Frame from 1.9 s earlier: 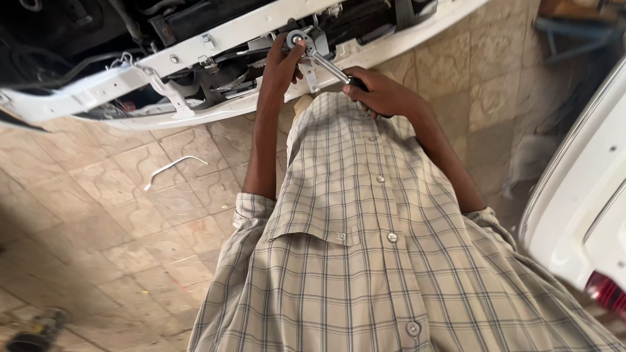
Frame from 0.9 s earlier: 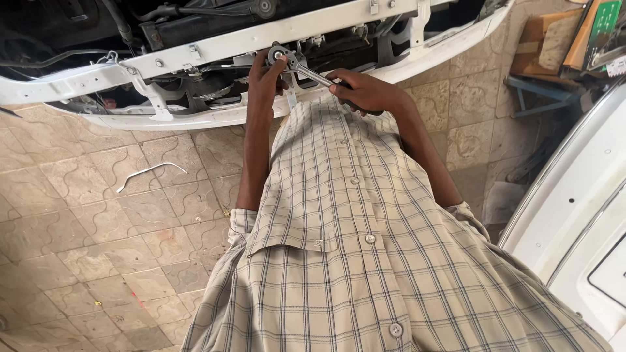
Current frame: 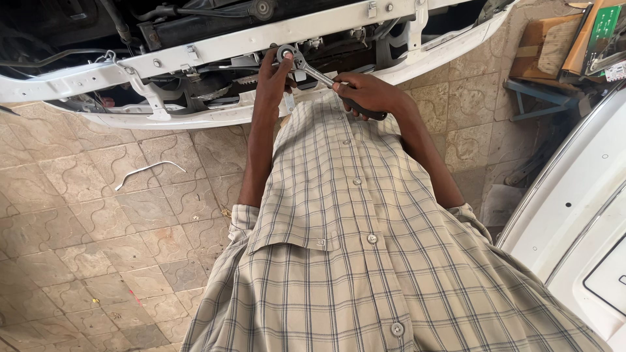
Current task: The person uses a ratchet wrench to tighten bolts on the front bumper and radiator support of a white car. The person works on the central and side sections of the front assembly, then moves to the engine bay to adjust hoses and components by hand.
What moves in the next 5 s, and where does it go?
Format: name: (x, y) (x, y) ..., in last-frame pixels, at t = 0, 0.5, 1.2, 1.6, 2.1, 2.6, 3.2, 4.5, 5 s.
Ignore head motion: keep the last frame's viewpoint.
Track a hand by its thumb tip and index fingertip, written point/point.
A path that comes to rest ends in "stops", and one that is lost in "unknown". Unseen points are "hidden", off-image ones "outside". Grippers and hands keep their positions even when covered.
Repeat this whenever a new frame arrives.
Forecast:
left hand: (290, 55)/(286, 50) (292, 56)/(281, 49) (292, 55)/(285, 51) (292, 56)/(283, 50) (292, 56)/(288, 53) (292, 57)/(289, 54) (294, 57)/(291, 53) (288, 61)/(283, 51) (285, 65)/(288, 66)

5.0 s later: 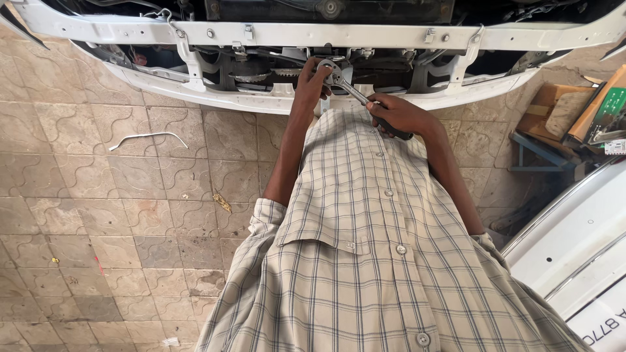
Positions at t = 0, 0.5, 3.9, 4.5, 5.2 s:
chrome ratchet wrench with black grip: (364, 101) (344, 108) (160, 44) (197, 11) (163, 27)
left hand: (328, 67)/(329, 69) (310, 72)/(310, 69) outside outside outside
right hand: (368, 103)/(366, 110) (345, 111)/(346, 119) (146, 29)/(165, 50) (180, 15)/(199, 14) (145, 28)/(163, 44)

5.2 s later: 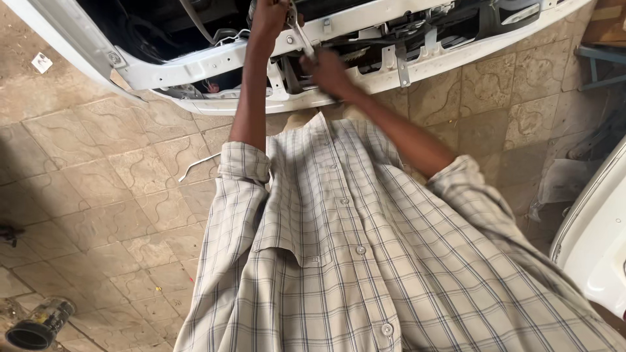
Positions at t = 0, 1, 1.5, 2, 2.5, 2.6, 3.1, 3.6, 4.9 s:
chrome ratchet wrench with black grip: (310, 53) (330, 28) (271, 53) (320, 51) (329, 37) (302, 56) (292, 52) (428, 60) hidden
left hand: outside/(288, 1) outside/(292, 10) outside/(295, 11) (282, 3)/outside outside/(294, 1) outside outside (393, 25)/(385, 22) (383, 55)/(365, 30)
right hand: (300, 58)/(311, 70) (334, 39)/(337, 35) (260, 49)/(259, 54) (317, 60)/(320, 55) (331, 49)/(336, 54) (289, 57)/(300, 63) (280, 59)/(283, 73) (423, 63)/(431, 62) unknown

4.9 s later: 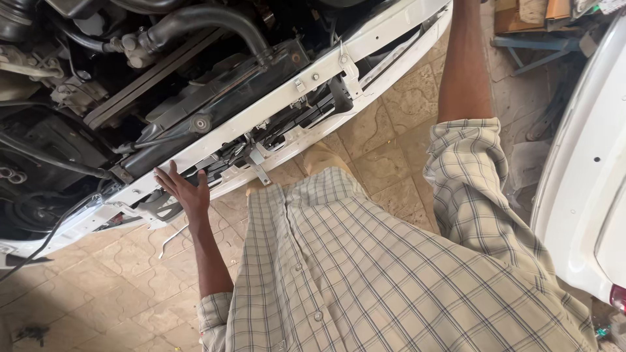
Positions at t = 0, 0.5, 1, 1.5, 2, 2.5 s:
chrome ratchet wrench with black grip: hidden hidden hidden (402, 185) (405, 216) (394, 178)
left hand: (203, 173)/(171, 162) (200, 174)/(170, 163) (208, 173)/(172, 158) (195, 169)/(161, 151) unknown

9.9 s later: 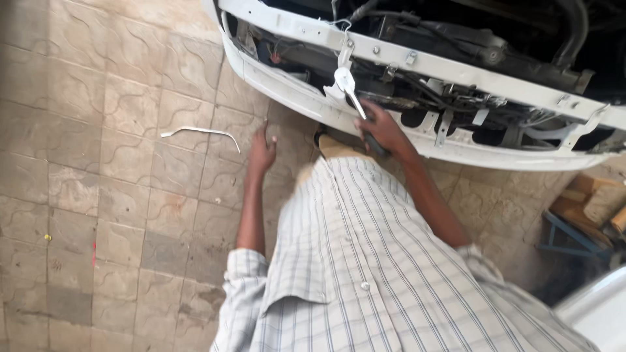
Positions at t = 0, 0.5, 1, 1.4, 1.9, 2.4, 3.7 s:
chrome ratchet wrench with black grip: (361, 113) hidden hidden hidden outside stops
left hand: (275, 135)/(264, 118) (264, 13)/outside outside outside outside outside (438, 29)/(434, 21)
right hand: (356, 120)/(360, 97) outside (306, 8)/outside (301, 1)/outside (296, 39)/(300, 29) (381, 137)/(387, 129) unknown

